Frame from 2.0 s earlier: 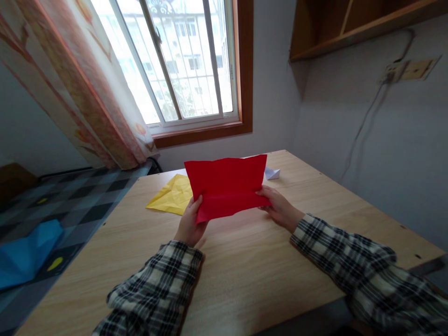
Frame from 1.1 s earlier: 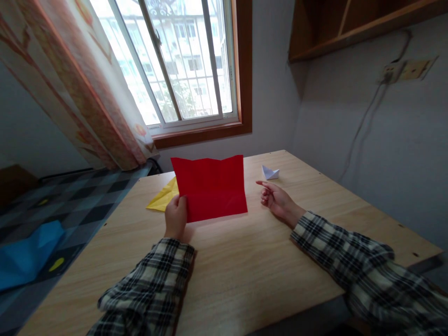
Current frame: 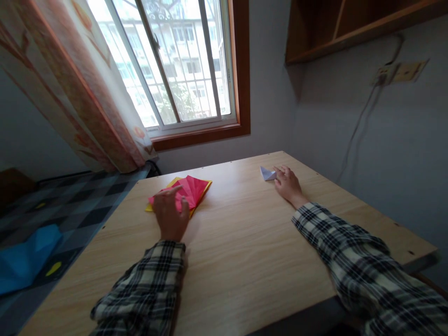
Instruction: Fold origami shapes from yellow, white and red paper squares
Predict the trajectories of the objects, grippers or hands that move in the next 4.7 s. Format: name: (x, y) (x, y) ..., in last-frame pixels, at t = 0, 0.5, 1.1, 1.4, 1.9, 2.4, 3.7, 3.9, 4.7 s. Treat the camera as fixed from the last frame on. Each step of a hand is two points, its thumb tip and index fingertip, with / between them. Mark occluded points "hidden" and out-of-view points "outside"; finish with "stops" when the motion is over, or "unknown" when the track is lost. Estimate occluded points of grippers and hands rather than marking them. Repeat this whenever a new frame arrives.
white origami paper: (268, 175) (255, 179) (226, 211) (226, 212) (230, 215) (235, 211) (228, 194) (230, 191) (239, 205)
left hand: (185, 199)/(182, 189) (234, 221)/(240, 214) (226, 216)/(219, 195) (227, 215)/(223, 197) (229, 215)/(231, 208) (228, 213)/(230, 212) (202, 198)/(203, 201) (204, 198)/(206, 202) (228, 217)/(231, 197)
right hand: (277, 180)/(274, 169) (265, 183)/(262, 184) (238, 211)/(238, 215) (234, 216)/(238, 216) (236, 212)/(237, 215) (240, 200)/(242, 205) (257, 192)/(257, 192) unknown

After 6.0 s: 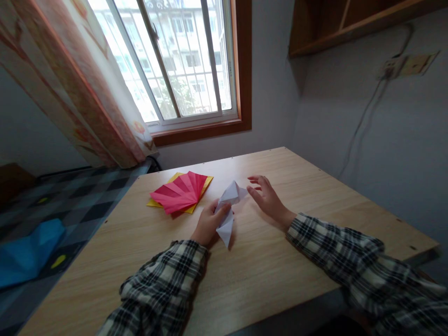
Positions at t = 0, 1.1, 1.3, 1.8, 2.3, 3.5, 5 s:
left hand: (233, 204)/(231, 209) (233, 215)/(235, 208) (228, 209)/(230, 198) (234, 207)/(226, 197) (229, 203)/(222, 195) (227, 206)/(221, 199) unknown
right hand: (248, 188)/(248, 182) (238, 203)/(239, 196) (242, 197)/(243, 194) (239, 198)/(246, 201) (235, 209)/(233, 195) (240, 201)/(240, 202) (243, 197)/(243, 200)

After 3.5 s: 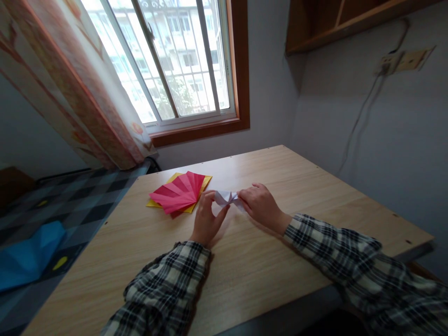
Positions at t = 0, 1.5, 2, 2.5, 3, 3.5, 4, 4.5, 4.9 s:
white origami paper: (228, 199) (226, 198) (229, 202) (232, 213) (230, 204) (231, 203) (227, 194) (229, 194) (233, 198)
right hand: (239, 200)/(239, 201) (242, 195)/(242, 199) (241, 198)/(243, 203) (241, 203)/(234, 197) (242, 201)/(237, 193) (248, 198)/(245, 200) (244, 202)/(245, 201) (250, 200)/(243, 202) (248, 209)/(241, 204)

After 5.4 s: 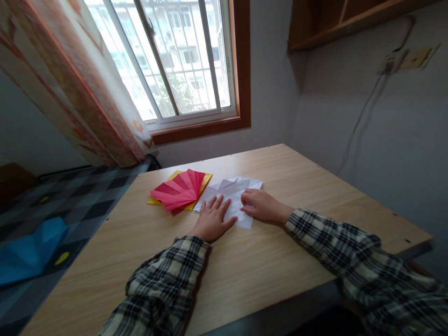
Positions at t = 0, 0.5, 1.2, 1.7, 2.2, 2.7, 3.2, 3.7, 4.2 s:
white origami paper: (232, 199) (236, 204) (252, 216) (252, 215) (251, 210) (248, 208) (234, 198) stops
left hand: (236, 218)/(229, 201) (250, 227)/(238, 204) (263, 243)/(250, 211) (241, 220)/(232, 205) (248, 210)/(243, 188) (247, 208)/(238, 195) (232, 200)/(221, 191) stops
right hand: (241, 208)/(242, 206) (238, 203)/(234, 194) (238, 200)/(237, 188) (237, 201)/(236, 189) (237, 197)/(233, 187) (241, 197)/(238, 187) (239, 203)/(237, 190) (238, 201)/(237, 189) (241, 198)/(239, 186)

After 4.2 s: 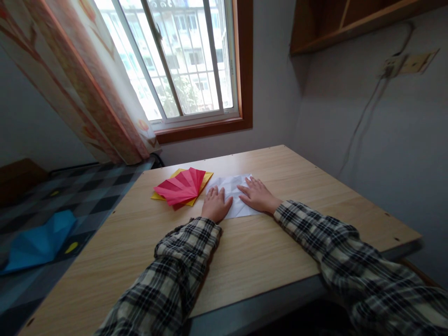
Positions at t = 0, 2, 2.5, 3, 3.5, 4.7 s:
white origami paper: (233, 196) (168, 176) (191, 186) (186, 187) (184, 191) (184, 191)
left hand: (231, 198)/(223, 189) (147, 184)/(146, 181) (191, 188)/(187, 177) (200, 193)/(197, 188) (224, 202)/(220, 188) (232, 211)/(228, 198)
right hand: (240, 196)/(238, 185) (249, 181)/(245, 179) (251, 181)/(247, 179) (252, 181)/(246, 179) (248, 181)/(246, 173) (239, 208)/(239, 194)

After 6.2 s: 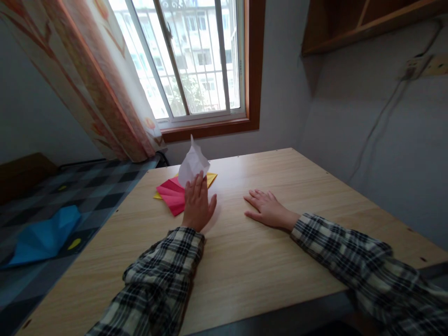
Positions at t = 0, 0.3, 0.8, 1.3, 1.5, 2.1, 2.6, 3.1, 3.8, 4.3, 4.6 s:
white origami paper: (193, 165) (224, 186) (228, 196) (232, 193) (234, 193) (236, 193) (239, 195) (245, 195) (243, 200) (243, 193) (243, 192)
left hand: (215, 195)/(208, 176) (240, 219)/(242, 198) (244, 229)/(245, 214) (238, 224)/(245, 213) (235, 223)/(239, 206) (236, 224)/(241, 212) (238, 224)/(240, 208) (224, 215)/(230, 205) (219, 212)/(228, 205) (221, 203)/(219, 214) (219, 202)/(217, 213)
right hand: (245, 213)/(244, 198) (249, 211)/(245, 200) (262, 199)/(257, 193) (259, 204)/(252, 206) (262, 205)/(254, 207) (265, 203)/(257, 205) (265, 203)/(261, 203) (268, 200)/(268, 198) (268, 201)/(264, 200) (268, 191)/(269, 195) (269, 189)/(272, 194)

